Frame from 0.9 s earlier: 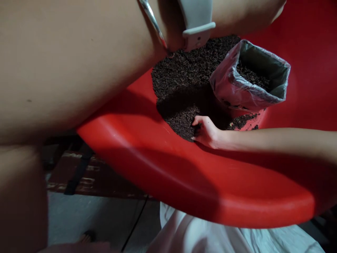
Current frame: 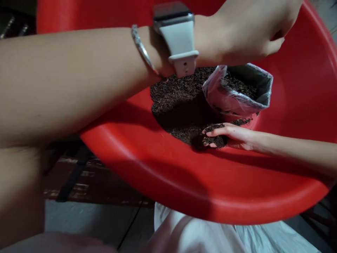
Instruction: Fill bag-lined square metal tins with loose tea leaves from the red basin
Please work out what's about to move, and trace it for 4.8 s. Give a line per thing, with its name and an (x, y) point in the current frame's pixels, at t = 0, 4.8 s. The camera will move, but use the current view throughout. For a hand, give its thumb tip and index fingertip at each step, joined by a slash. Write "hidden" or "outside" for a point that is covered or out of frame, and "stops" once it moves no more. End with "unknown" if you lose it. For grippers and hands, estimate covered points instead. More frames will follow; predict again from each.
right hand: (206, 136)/(203, 134) (242, 103)/(237, 115)

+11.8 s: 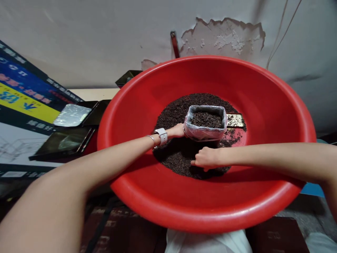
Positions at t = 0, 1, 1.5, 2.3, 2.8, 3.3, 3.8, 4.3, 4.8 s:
handful of loose tea leaves: (198, 167) (206, 94) (206, 118) (206, 118) (206, 118) (197, 165) (205, 101) (206, 116) (206, 116)
right hand: (204, 170)/(194, 163) (205, 100)/(202, 93) (204, 92)/(206, 88) (196, 134)/(193, 127) (216, 174)/(197, 165) (202, 166)/(196, 164) (209, 109)/(207, 102) (208, 96)/(213, 97) (209, 105)/(213, 115)

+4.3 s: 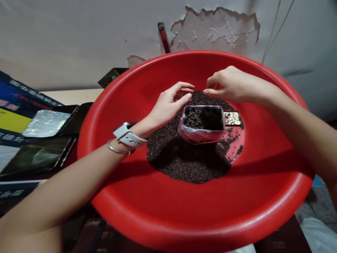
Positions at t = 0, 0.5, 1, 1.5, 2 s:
clear plastic liner bag: (202, 124) (202, 122) (200, 105) (196, 86) (201, 104)
right hand: (205, 95)/(210, 96) (205, 104)/(210, 115) (211, 84)/(214, 82) (224, 67)/(219, 57) (220, 72)/(223, 65)

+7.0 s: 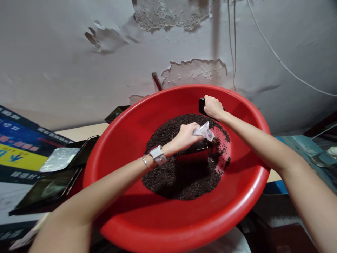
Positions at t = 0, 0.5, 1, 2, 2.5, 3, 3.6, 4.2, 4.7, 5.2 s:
clear plastic liner bag: (203, 133) (197, 131) (195, 130) (200, 134) (200, 141) (197, 142) (193, 144) hidden hidden hidden
square metal tin lid: (204, 107) (203, 105) (199, 108) (198, 110) (204, 103) (204, 107) (197, 112) (193, 144) stops
left hand: (201, 135)/(200, 131) (197, 146)/(190, 136) (194, 131)/(196, 130) (202, 139)/(199, 136) (202, 136)/(197, 141) (203, 136)/(204, 136) (167, 113)/(172, 114) (179, 122)/(184, 128) (181, 125)/(185, 129) (182, 125)/(184, 126)
right hand: (208, 104)/(204, 101) (207, 104)/(203, 100) (204, 106)/(200, 102) (202, 108)/(199, 103) (206, 95)/(202, 93) (205, 99)/(200, 97) (191, 96)/(189, 97) (181, 130)/(182, 130) (183, 124)/(189, 129) (182, 124)/(187, 125)

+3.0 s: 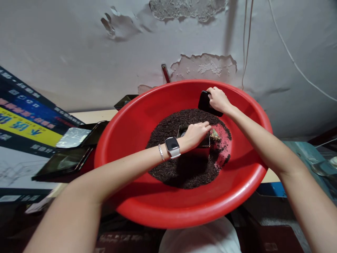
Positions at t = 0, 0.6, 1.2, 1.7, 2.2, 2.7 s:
square metal tin lid: (209, 103) (202, 108) (194, 138) stops
left hand: (205, 132)/(206, 132) (173, 106)/(178, 107) (184, 115)/(188, 122) (185, 118)/(188, 124) (186, 119)/(187, 120) (187, 120)/(189, 120)
right hand: (211, 96)/(206, 93) (197, 91)/(196, 92) (185, 124)/(186, 124) (187, 118)/(192, 124) stops

